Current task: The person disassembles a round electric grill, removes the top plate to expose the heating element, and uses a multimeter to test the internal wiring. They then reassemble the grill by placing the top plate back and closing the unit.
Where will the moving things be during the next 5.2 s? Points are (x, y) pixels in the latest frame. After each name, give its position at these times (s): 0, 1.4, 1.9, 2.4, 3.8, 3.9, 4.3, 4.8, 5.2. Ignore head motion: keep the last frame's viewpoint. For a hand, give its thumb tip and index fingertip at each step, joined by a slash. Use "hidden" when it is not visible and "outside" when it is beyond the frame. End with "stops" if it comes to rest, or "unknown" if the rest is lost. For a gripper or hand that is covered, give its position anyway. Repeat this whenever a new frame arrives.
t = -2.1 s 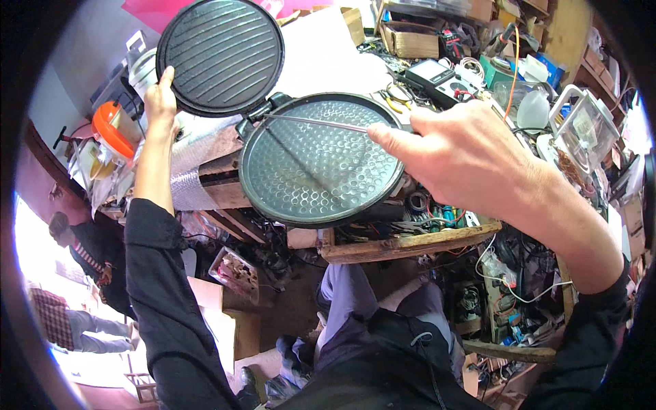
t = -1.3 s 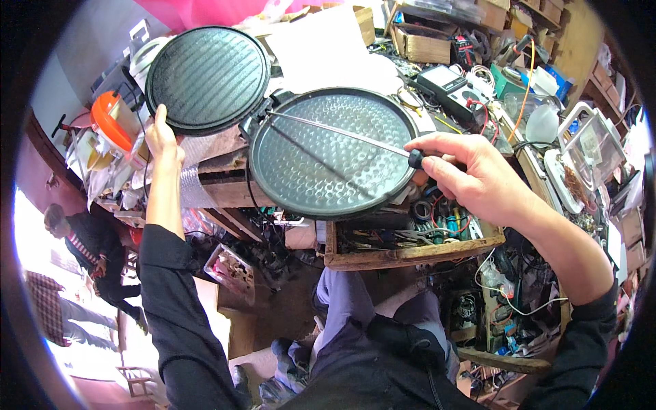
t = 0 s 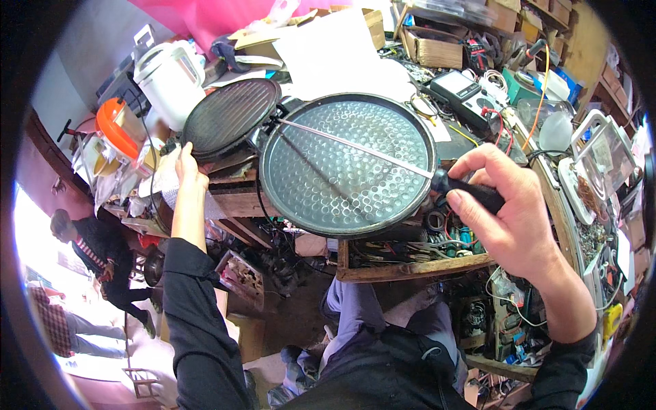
long screwdriver with dark green and orange handle: (400, 164) (260, 49) (257, 50) (256, 51) (259, 53) (247, 55) (249, 53) stops
left hand: (188, 140)/(193, 140) (198, 143)/(204, 142) stops
right hand: (457, 200)/(462, 178) outside outside outside outside unknown

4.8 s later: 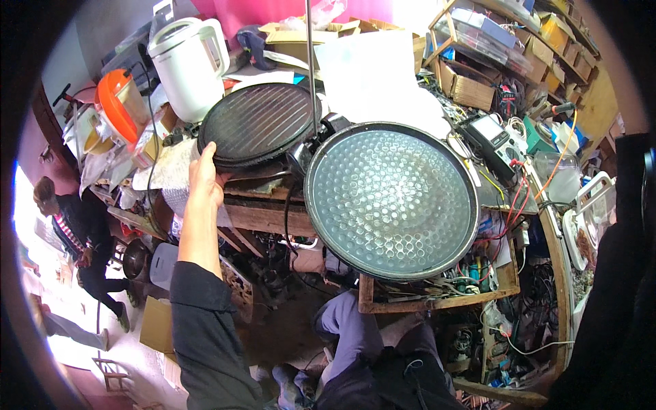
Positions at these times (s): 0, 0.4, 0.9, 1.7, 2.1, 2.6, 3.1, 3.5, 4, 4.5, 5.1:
long screwdriver with dark green and orange handle: (311, 53) (317, 56) (317, 56) (319, 57) (312, 59) (317, 58) (308, 57) (316, 56) (324, 55) (432, 33) hidden
right hand: outside outside outside outside outside outside outside outside outside (425, 52)/(424, 45) (421, 181)/(420, 151)

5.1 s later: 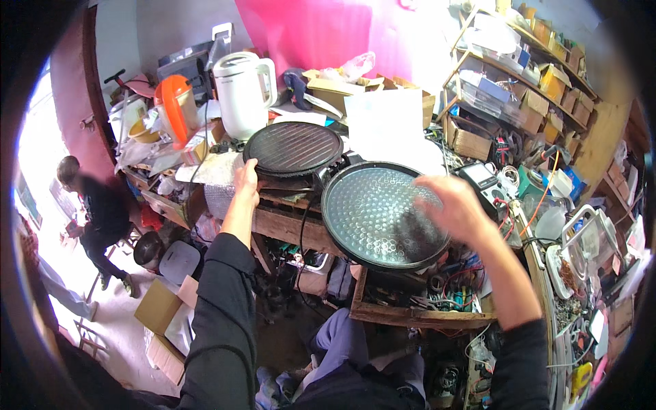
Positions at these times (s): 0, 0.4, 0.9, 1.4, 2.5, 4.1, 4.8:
ribbed round grill plate with silver heating-element underside: (293, 148) (293, 154) (295, 156) (292, 157) (321, 99) (420, 168) (415, 191)
black round plastic grill lid shell: (293, 164) (292, 174) (291, 178) (287, 166) stops
left hand: (254, 157)/(259, 162) (260, 169)/(267, 172) (243, 173)/(245, 176) (242, 157)/(237, 159) (303, 51)/(298, 46) (487, 193)/(490, 186) (467, 237)/(464, 233)
right hand: (416, 205)/(418, 182) (433, 258)/(412, 235) (445, 251)/(432, 220) (440, 255)/(429, 226) (440, 254)/(430, 222) (435, 262)/(437, 229) (454, 257)/(463, 244)

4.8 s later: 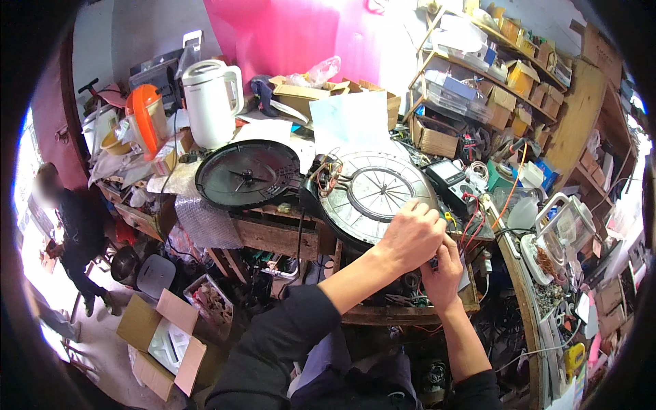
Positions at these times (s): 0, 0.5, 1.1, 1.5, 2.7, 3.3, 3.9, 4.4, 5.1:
left hand: (433, 233)/(430, 229) (329, 241)/(320, 223) (323, 237)/(318, 226) (300, 177)/(299, 174) (305, 171)/(305, 170) (351, 268)/(351, 248) (360, 283)/(362, 263) (358, 284)/(361, 266) (360, 286)/(360, 279)
right hand: (422, 254)/(430, 240) (417, 255)/(424, 240) (413, 258)/(423, 241) (415, 259)/(424, 242) (419, 260)/(421, 241) (422, 263)/(419, 241) (451, 263)/(451, 257) (479, 275)/(477, 270) (471, 228)/(478, 234)

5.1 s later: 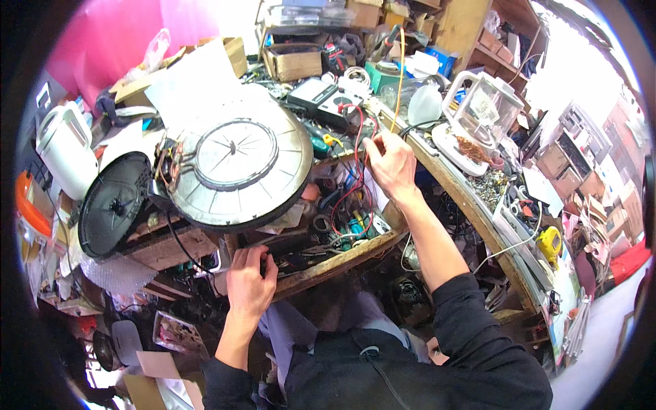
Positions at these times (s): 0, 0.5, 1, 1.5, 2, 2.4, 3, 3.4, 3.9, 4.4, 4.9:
red multimeter probe: (373, 136) (371, 109) (386, 116) (322, 249) (307, 283) (288, 238) (256, 239) (242, 199) (202, 152) (192, 154) (188, 158)
black and grey multimeter probe: hidden hidden hidden (316, 255) (294, 283) (243, 283) (228, 283) (203, 251) (169, 176) (162, 180) (161, 180)
left hand: (268, 259)/(264, 251) (270, 257)/(266, 251) (267, 257)/(262, 250) (310, 275)/(300, 247) (293, 282)/(293, 255) (250, 272)/(235, 251) (231, 274)/(223, 251) (204, 236)/(195, 216) (174, 175)/(171, 170) stops
right hand: (364, 141)/(375, 145) (370, 111)/(372, 110) (382, 90)/(387, 93) (341, 250)/(343, 242) (304, 291)/(282, 276) (304, 250)/(292, 240) (278, 261)/(266, 243) (263, 215)/(255, 201) (210, 157)/(208, 147) (195, 156)/(192, 148) (195, 158)/(192, 154)

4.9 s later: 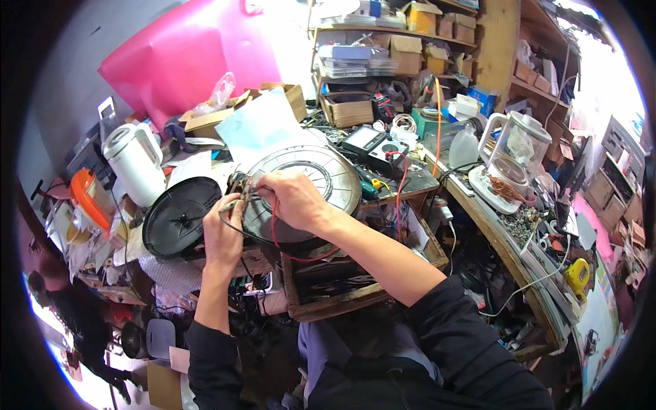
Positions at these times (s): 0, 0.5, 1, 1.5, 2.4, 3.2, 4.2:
black and grey multimeter probe: (233, 204) (241, 209) (252, 216) (267, 230) (284, 281) (314, 294) (313, 292)
left hand: (241, 200)/(240, 197) (247, 206)/(244, 199) (255, 214)/(250, 203) (270, 228)/(260, 213) (288, 275)/(282, 258) (318, 288)/(312, 276) (317, 287)/(311, 274)
right hand: (264, 191)/(261, 187) (271, 193)/(270, 187) (273, 193)/(272, 187) (277, 194)/(273, 187) (267, 193)/(262, 184) (277, 193)/(273, 185) (275, 189)/(272, 183)

